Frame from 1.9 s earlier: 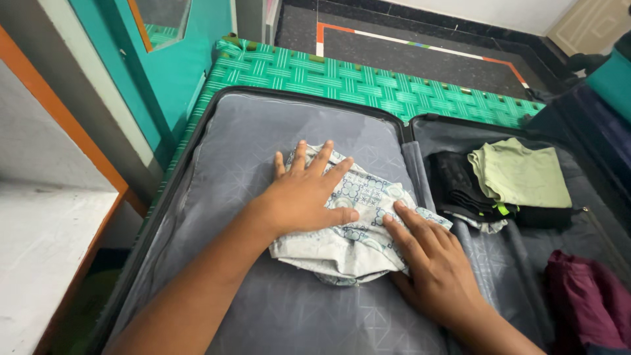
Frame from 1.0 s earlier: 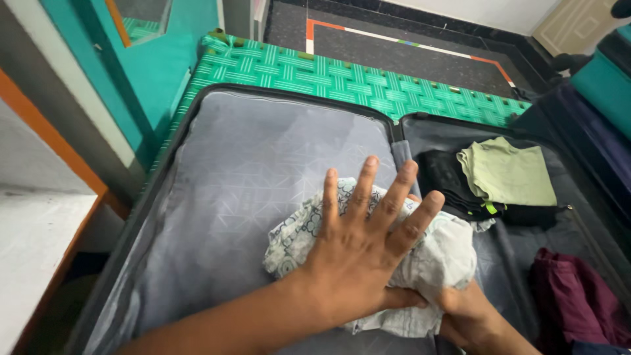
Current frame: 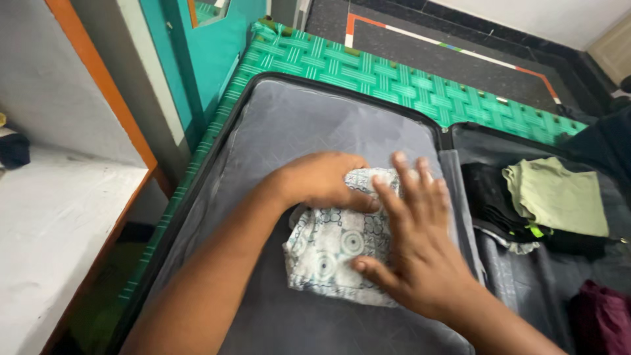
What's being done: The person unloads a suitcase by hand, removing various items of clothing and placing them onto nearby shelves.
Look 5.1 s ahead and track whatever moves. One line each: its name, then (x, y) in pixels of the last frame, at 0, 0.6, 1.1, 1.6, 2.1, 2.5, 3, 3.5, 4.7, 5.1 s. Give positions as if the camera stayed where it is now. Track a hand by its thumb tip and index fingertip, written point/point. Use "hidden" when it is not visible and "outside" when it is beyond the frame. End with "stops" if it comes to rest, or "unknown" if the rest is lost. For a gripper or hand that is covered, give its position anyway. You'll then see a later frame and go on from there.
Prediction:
white garment with blue pattern: (350, 242) (359, 239) (359, 239) (353, 248) (298, 194) (288, 181) (215, 169) (50, 192) (69, 191) (63, 190)
left hand: (369, 210)/(364, 183) (365, 207)/(377, 172) (336, 201)/(356, 167) (337, 245)/(323, 165) (281, 185)/(249, 119) (276, 170)/(242, 121) (131, 185)/(72, 100) outside (73, 224)/(33, 189) (81, 212)/(75, 184)
right hand: (354, 261)/(381, 180) (352, 266)/(372, 184) (344, 288)/(372, 198) (336, 300)/(346, 226) (274, 271)/(284, 190) (253, 255)/(266, 180) (221, 312)/(186, 270) (225, 302)/(207, 240) (224, 306)/(204, 245) outside/(311, 302)

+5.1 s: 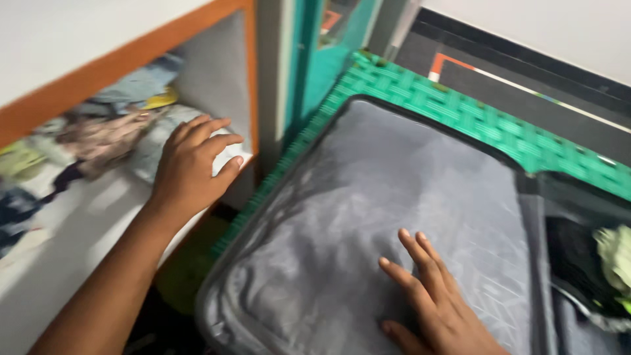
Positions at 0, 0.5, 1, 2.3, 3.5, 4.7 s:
left hand: (237, 161)/(238, 142) (509, 246)/(549, 219) (578, 325)/(605, 284) (556, 312)/(573, 285) (556, 311)/(570, 283) (560, 312)/(588, 270)
right hand: (384, 325)/(382, 262) outside outside outside outside outside

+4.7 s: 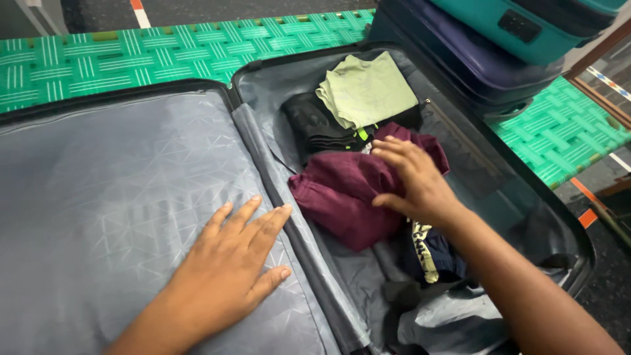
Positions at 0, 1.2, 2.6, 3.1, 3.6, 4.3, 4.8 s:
maroon garment: (363, 187) (381, 138) (322, 226) (332, 219) (343, 245) (281, 255) outside
left hand: (286, 271)/(283, 210) (287, 267)/(288, 211) (283, 249)/(263, 187) (287, 301)/(288, 208) (258, 270)/(301, 250) (212, 239)/(185, 201) outside
right hand: (372, 204)/(377, 151) (410, 153)/(419, 120) (393, 318)/(349, 254) (357, 246)/(356, 211) (351, 235)/(414, 196) (325, 246)/(319, 210) (95, 262)/(28, 255)

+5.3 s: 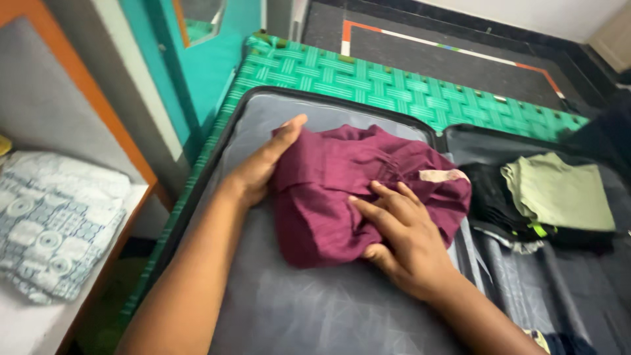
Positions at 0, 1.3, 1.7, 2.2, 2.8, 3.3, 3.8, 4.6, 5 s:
maroon garment: (360, 192) (374, 193) (394, 184) (414, 172) (403, 192) (399, 197) (378, 231) outside outside
left hand: (289, 123)/(309, 121) (322, 132)/(316, 119) (401, 181)/(360, 108) (397, 187)/(327, 121) (393, 186)/(380, 138) (382, 204)/(386, 144) (309, 323)/(318, 179) outside outside
right hand: (357, 257)/(356, 198) (354, 303)/(363, 189) (397, 236)/(416, 176) (458, 204)/(444, 174) (469, 194)/(517, 157) (417, 215)/(428, 171) (408, 237)/(418, 188) (159, 284)/(163, 213) (174, 297)/(167, 229)

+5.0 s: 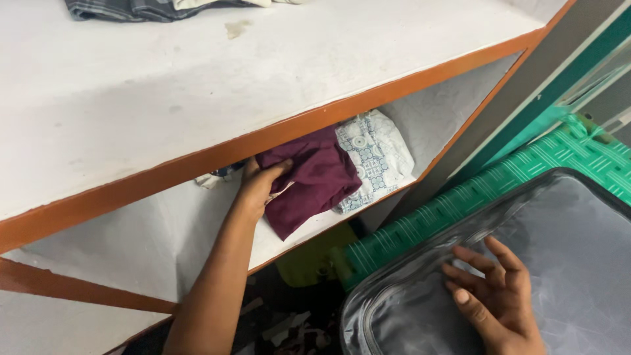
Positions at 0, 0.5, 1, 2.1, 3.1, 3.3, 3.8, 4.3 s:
maroon garment: (311, 179) (264, 145) hidden hidden hidden hidden hidden hidden
left hand: (293, 162)/(283, 142) (224, 98)/(216, 97) (219, 69)/(206, 68) (209, 67)/(187, 64) (420, 151)/(412, 86) (563, 259)/(627, 183) outside outside
right hand: (461, 292)/(490, 241) (456, 292)/(480, 242) (423, 321)/(415, 288) (413, 325)/(428, 278) outside/(510, 318) outside outside outside

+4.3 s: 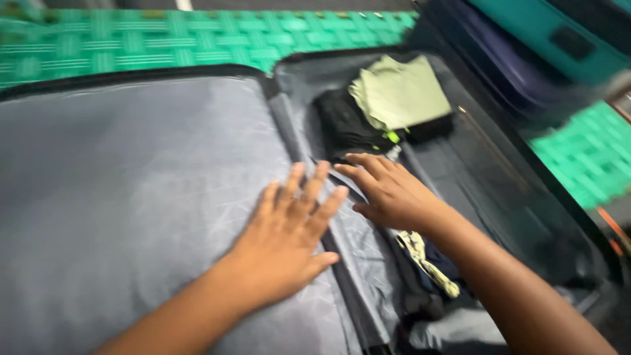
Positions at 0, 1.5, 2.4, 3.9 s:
navy shorts with yellow lettered band: (432, 264) (446, 262) (388, 172) (304, 227)
left hand: (337, 262)/(342, 191) (319, 261)/(323, 210) (319, 251)/(289, 161) (287, 200)/(299, 180)
right hand: (356, 207)/(341, 162) (427, 248)/(421, 227) (446, 164)/(416, 146) (319, 261)/(319, 183)

